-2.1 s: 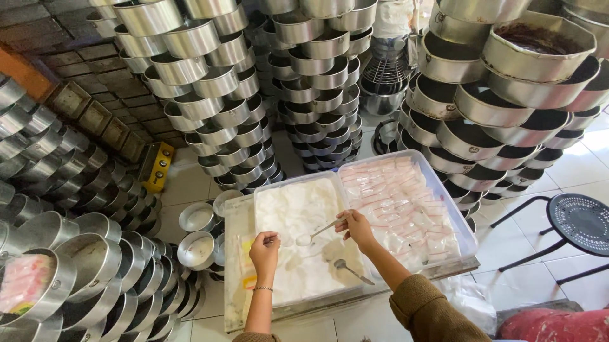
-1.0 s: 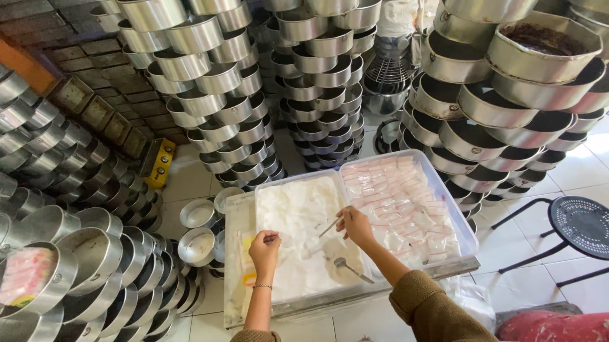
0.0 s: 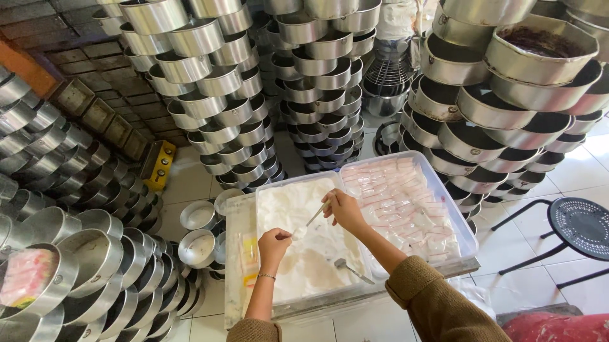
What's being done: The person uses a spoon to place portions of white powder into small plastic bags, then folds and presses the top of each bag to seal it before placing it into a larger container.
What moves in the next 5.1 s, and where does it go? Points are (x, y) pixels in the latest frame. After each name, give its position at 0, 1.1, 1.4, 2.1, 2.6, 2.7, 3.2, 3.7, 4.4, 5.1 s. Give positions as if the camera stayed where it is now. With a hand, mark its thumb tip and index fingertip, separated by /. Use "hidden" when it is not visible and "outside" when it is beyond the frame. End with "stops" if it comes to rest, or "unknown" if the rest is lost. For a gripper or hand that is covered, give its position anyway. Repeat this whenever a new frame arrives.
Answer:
long-handled metal spoon: (313, 218) (297, 228) (312, 209) (334, 253) stops
small clear zip bag with red seal: (285, 239) (285, 237) (282, 238) (295, 238) (302, 240) (304, 240) (304, 241) (306, 241) (317, 239) (360, 205)
left hand: (289, 242)/(290, 236) (292, 239)/(290, 233) (288, 237)/(286, 233) (299, 238)/(299, 232) (301, 239)/(301, 232) (300, 238)/(301, 234) (299, 236)/(302, 236) (301, 235)/(302, 234) (310, 234)/(311, 232) (340, 237)/(346, 229)
right hand: (330, 193)/(324, 202) (302, 222)/(296, 216) (326, 203)/(325, 205) (316, 247)/(316, 233) (313, 236)/(313, 231) (312, 235)/(312, 231) (307, 234)/(311, 234) (308, 233)/(311, 234) (318, 239)/(321, 240) (358, 203)/(358, 202)

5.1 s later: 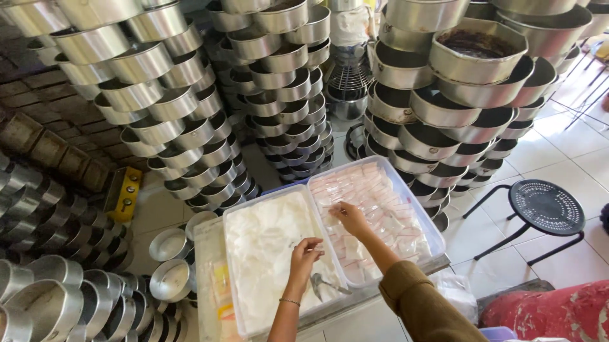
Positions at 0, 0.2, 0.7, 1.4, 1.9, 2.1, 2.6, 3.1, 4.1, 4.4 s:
small clear zip bag with red seal: hidden hidden hidden hidden hidden hidden (236, 308) (235, 309) (235, 287) (249, 274)
left hand: (317, 251)/(322, 242) (325, 248)/(329, 241) (313, 261)/(317, 254) (231, 293)/(231, 287) (245, 321)/(226, 315) (246, 321)/(231, 317) (236, 318)/(238, 313) (231, 322)/(233, 310) (251, 316)/(228, 301) (244, 286)/(241, 284)
right hand: (332, 213)/(333, 212) (329, 210)/(328, 210) (329, 215)/(327, 207) (301, 243)/(300, 243) (247, 295)/(246, 293) (242, 305)/(242, 301) (240, 311)/(239, 295) (240, 302)/(237, 290) (248, 286)/(250, 279) (255, 274)/(258, 266)

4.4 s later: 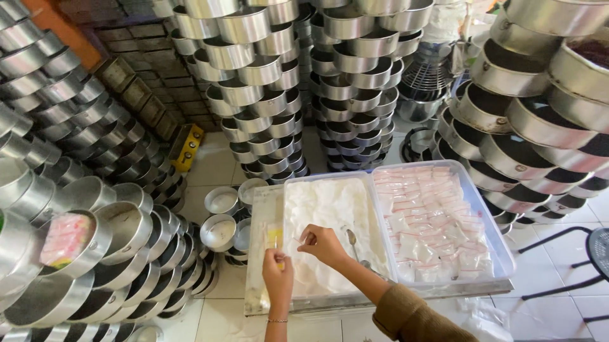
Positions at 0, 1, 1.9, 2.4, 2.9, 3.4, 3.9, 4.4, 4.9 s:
long-handled metal spoon: (354, 249) (354, 249) (354, 249) (354, 249) (354, 249) (350, 256) (348, 253) (350, 240) (352, 233)
small clear zip bag with red seal: (294, 249) (326, 245) (334, 251) (335, 254) (333, 245) (317, 248) (308, 246) (295, 243) (294, 238)
left hand: (288, 259)/(284, 256) (326, 240)/(326, 236) (333, 248)/(336, 246) (335, 253)/(337, 253) (332, 249)/(334, 243) (324, 246)/(322, 246) (314, 244)/(315, 242) (302, 241)/(301, 239) (300, 237)/(299, 236)
right hand: (300, 251)/(304, 244) (334, 246)/(334, 241) (342, 247)/(341, 249) (344, 242)/(346, 243) (341, 243)/(342, 244) (353, 265)/(365, 261) (355, 265)/(361, 263) (356, 242)/(357, 240) (361, 227)/(357, 228)

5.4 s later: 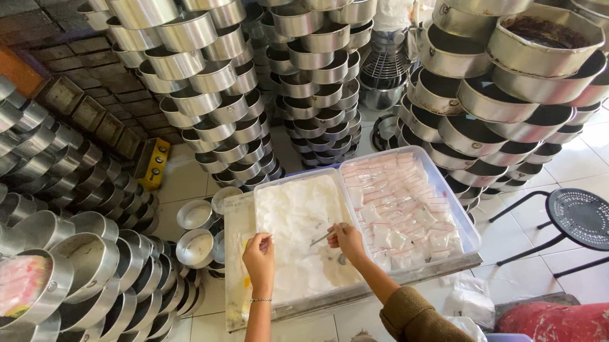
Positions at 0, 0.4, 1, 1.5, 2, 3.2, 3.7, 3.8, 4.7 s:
long-handled metal spoon: (322, 237) (324, 234) (315, 221) (315, 222) (310, 226) (325, 219) (329, 248) (327, 249) (333, 241)
small clear zip bag with red seal: (266, 243) (265, 245) (286, 238) (287, 240) (291, 244) (285, 240) stops
left hand: (272, 241)/(271, 237) (269, 243)/(268, 241) (287, 237)/(287, 236) (285, 240)/(288, 237) (292, 242)/(291, 239) (289, 238)/(288, 235) (291, 240)/(289, 237) (291, 240)/(289, 237) (286, 240)/(284, 238)
right hand: (337, 224)/(330, 233) (339, 219)/(332, 229) (335, 201)/(328, 212) (328, 202)/(324, 212) (314, 210)/(315, 216) (326, 209)/(329, 211) (334, 233)/(334, 241) (335, 235)/(333, 243) (349, 225)/(343, 232)

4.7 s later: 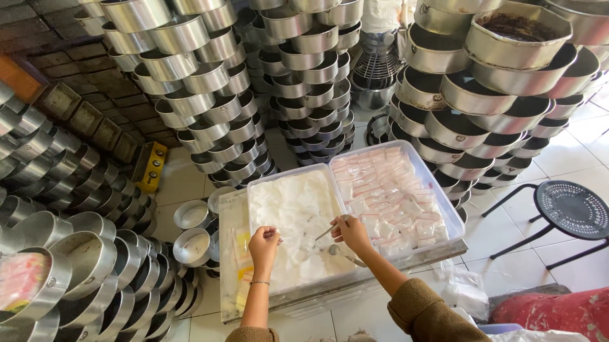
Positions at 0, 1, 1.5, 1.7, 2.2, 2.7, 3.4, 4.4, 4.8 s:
long-handled metal spoon: (324, 234) (327, 226) (327, 221) (326, 220) (327, 217) (325, 214) (326, 212) (320, 215) (318, 210)
small clear zip bag with red seal: (274, 237) (276, 237) (278, 236) (278, 236) (279, 235) (279, 235) (282, 234) (287, 235) (290, 233)
left hand: (278, 234)/(276, 232) (279, 237)/(278, 231) (280, 236)/(279, 231) (281, 235)/(279, 230) (282, 235)/(281, 230) (283, 235)/(282, 230) (286, 233)/(284, 230) (289, 235)/(288, 231) (291, 232)/(291, 228)
right hand: (339, 217)/(333, 225) (346, 208)/(339, 216) (344, 204)/(338, 212) (345, 203)/(339, 209) (346, 198)/(339, 206) (345, 194)/(339, 201) (344, 192)/(338, 200) (336, 191)/(331, 201) (332, 189)/(327, 198)

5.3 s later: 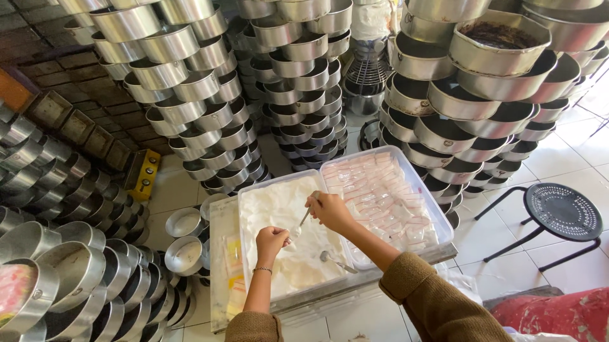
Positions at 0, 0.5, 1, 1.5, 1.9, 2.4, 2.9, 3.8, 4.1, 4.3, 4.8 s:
long-handled metal spoon: (305, 216) (295, 227) (291, 233) (311, 213) (330, 253) (330, 259) stops
small clear zip bag with red seal: (287, 240) (289, 241) (287, 241) (280, 240) (284, 239) (285, 238) (299, 241) (297, 242) (297, 242) (298, 242) (306, 239)
left hand: (287, 236)/(286, 234) (289, 236)/(288, 234) (289, 236)/(288, 234) (285, 237)/(283, 237) (287, 236)/(285, 234) (289, 236)/(288, 234) (298, 246)/(294, 235) (294, 239)/(293, 242) (295, 238)/(294, 239) (299, 239)/(298, 236) (303, 242)/(304, 236)
right hand: (311, 199)/(310, 208) (291, 213)/(294, 212) (292, 219)/(292, 222) (317, 203)/(320, 207) (339, 261)/(341, 261) (313, 242)/(313, 230) (304, 236)/(304, 233) (302, 236)/(303, 237) (300, 239)/(302, 236) (305, 239)/(305, 238) (310, 236)/(310, 236)

